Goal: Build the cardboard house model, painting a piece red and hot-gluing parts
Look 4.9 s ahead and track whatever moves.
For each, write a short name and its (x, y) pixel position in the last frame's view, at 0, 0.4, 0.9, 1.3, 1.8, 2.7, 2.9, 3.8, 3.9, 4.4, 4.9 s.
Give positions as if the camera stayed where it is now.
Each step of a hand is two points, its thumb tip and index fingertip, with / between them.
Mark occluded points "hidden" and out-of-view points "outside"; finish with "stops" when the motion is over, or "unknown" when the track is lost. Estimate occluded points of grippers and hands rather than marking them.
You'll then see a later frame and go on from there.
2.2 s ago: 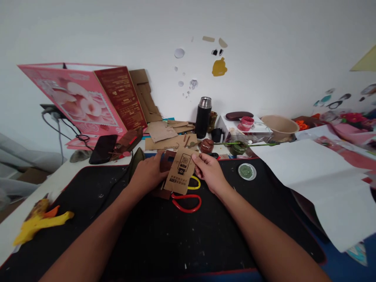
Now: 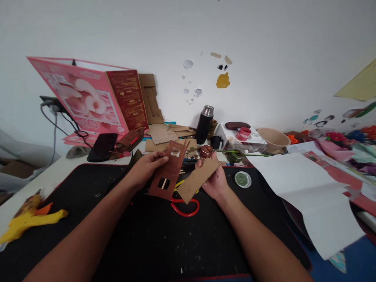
red-brown cardboard strip with windows: (168, 171) (159, 162) (161, 165) (161, 163) (162, 164) (165, 179) (170, 180) (172, 162) (173, 162) (172, 160) (156, 154)
tan rectangular cardboard piece: (198, 179) (196, 180) (187, 188) (188, 185) (190, 185) (191, 187) (190, 188) (189, 188) (189, 188) (188, 189) (186, 184)
left hand: (172, 158)/(170, 159) (161, 151)/(157, 152) (163, 153)/(160, 154) (163, 153)/(158, 153) (164, 155)/(163, 153) (171, 168)/(175, 161) (175, 170)/(179, 163) (170, 163)/(173, 155) (171, 163)/(174, 154) (170, 163)/(173, 156) (160, 153)/(161, 150)
right hand: (213, 149)/(200, 166) (208, 149)/(199, 167) (193, 161)/(189, 173) (196, 156)/(189, 166) (196, 158)/(193, 162) (196, 165)/(192, 156) (199, 165)/(192, 159) (194, 165)/(193, 171) (193, 166)/(191, 170) (193, 165)/(191, 172) (194, 159)/(189, 161)

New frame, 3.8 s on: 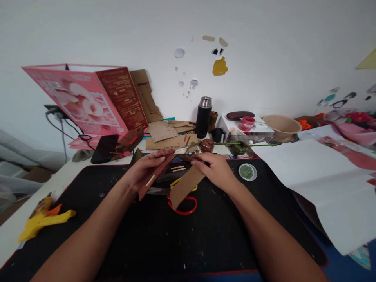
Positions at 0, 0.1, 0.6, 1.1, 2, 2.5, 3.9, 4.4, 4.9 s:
red-brown cardboard strip with windows: (169, 159) (169, 158) (168, 157) (152, 152) (153, 156) (153, 156) (168, 162) (172, 157) (164, 180)
left hand: (167, 159)/(171, 151) (168, 160)/(172, 151) (167, 160)/(171, 153) (156, 150)/(158, 147) (157, 152)/(161, 146) (157, 152)/(161, 146) (164, 162)/(172, 152) (167, 157)/(173, 150) (169, 154)/(176, 152)
right hand: (192, 160)/(192, 166) (192, 161)/(190, 166) (191, 160)/(190, 167) (191, 155)/(188, 156) (184, 162)/(183, 155) (184, 165)/(183, 158) (186, 165)/(184, 162) (181, 172)/(183, 169) (181, 177)/(178, 169)

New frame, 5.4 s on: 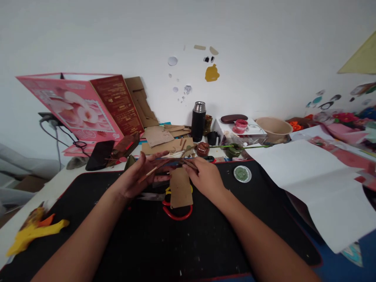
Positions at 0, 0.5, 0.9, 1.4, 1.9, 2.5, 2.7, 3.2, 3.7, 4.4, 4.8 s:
red-brown cardboard strip with windows: (169, 161) (172, 152) (172, 152) (175, 150) (175, 153) (170, 156) (170, 157) (171, 160) (172, 161) (159, 154) (161, 155)
left hand: (145, 151)/(170, 153) (122, 144)/(166, 151) (140, 144)/(165, 151) (153, 156)/(169, 151) (156, 160)/(163, 152) (158, 166)/(163, 143) (159, 167)/(164, 143) (160, 170)/(166, 146) (160, 167)/(166, 149) (149, 159)/(152, 143) (149, 160)/(153, 143)
right hand: (184, 165)/(184, 164) (185, 165)/(186, 166) (185, 166)/(186, 167) (179, 170)/(178, 171) (173, 178)/(175, 175) (175, 175)/(176, 178) (174, 176)/(178, 179) (173, 179)/(178, 181) (174, 177)/(179, 180) (183, 170)/(186, 163) (178, 183)/(183, 171)

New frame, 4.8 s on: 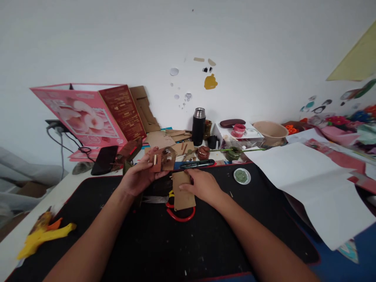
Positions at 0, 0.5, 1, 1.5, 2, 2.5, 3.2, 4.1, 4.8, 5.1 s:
red-brown cardboard strip with windows: (164, 159) (162, 158) (165, 159) (173, 170) (173, 171) (174, 170) (175, 173) (183, 174) stops
tan rectangular cardboard piece: (183, 190) (182, 191) (196, 164) (193, 163) (191, 165) (196, 161) (193, 164) stops
left hand: (154, 164)/(157, 148) (151, 162)/(155, 148) (155, 162)/(159, 149) (170, 173)/(175, 157) (171, 173)/(176, 159) (170, 173)/(176, 158) (172, 175)/(176, 159) (179, 177)/(179, 158) (182, 177)/(180, 160) (182, 176)/(180, 159)
right hand: (180, 186)/(185, 174) (182, 177)/(180, 169) (198, 157)/(196, 152) (197, 157)/(197, 151) (193, 159)/(194, 159) (200, 155)/(199, 158) (197, 158)/(197, 160) stops

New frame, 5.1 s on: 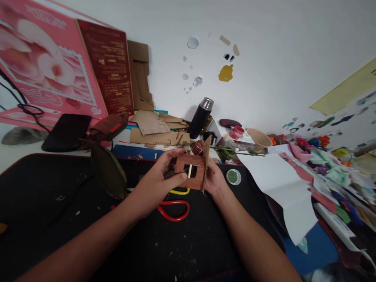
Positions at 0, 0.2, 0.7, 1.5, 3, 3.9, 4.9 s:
red-brown cardboard strip with windows: (190, 170) (191, 171) (191, 171) (192, 172) (179, 167) (178, 167) (185, 170)
tan rectangular cardboard piece: (206, 163) (207, 163) (208, 164) (209, 164) (194, 158) (193, 158) (199, 159)
left hand: (189, 173)/(185, 152) (189, 174)/(185, 153) (190, 176)/(186, 153) (191, 178)/(187, 153) (181, 169)/(181, 154) (180, 169)/(182, 155) (187, 172)/(183, 154)

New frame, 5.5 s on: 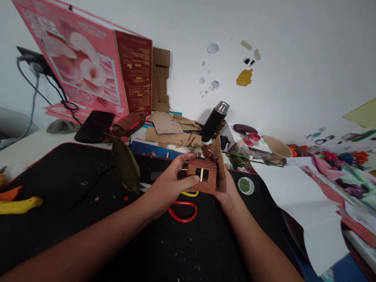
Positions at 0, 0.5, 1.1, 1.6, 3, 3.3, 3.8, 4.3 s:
red-brown cardboard strip with windows: (202, 174) (201, 175) (181, 154) (168, 147) (157, 147) stops
tan rectangular cardboard piece: (219, 163) (218, 164) (213, 160) (206, 164) (200, 169) (197, 170) (194, 174) (191, 177)
left hand: (200, 176)/(197, 157) (201, 175)/(196, 157) (181, 156)/(177, 138) (168, 150)/(167, 133) (160, 145)/(155, 134) (161, 145)/(157, 135) (164, 144)/(162, 136) (162, 147)/(160, 136)
right hand: (211, 158)/(208, 157) (212, 157)/(207, 156) (219, 155)/(214, 157) (217, 158)/(209, 159) (210, 159)/(205, 162) (209, 160)/(203, 162) (206, 161)/(201, 164) (203, 162)/(198, 166)

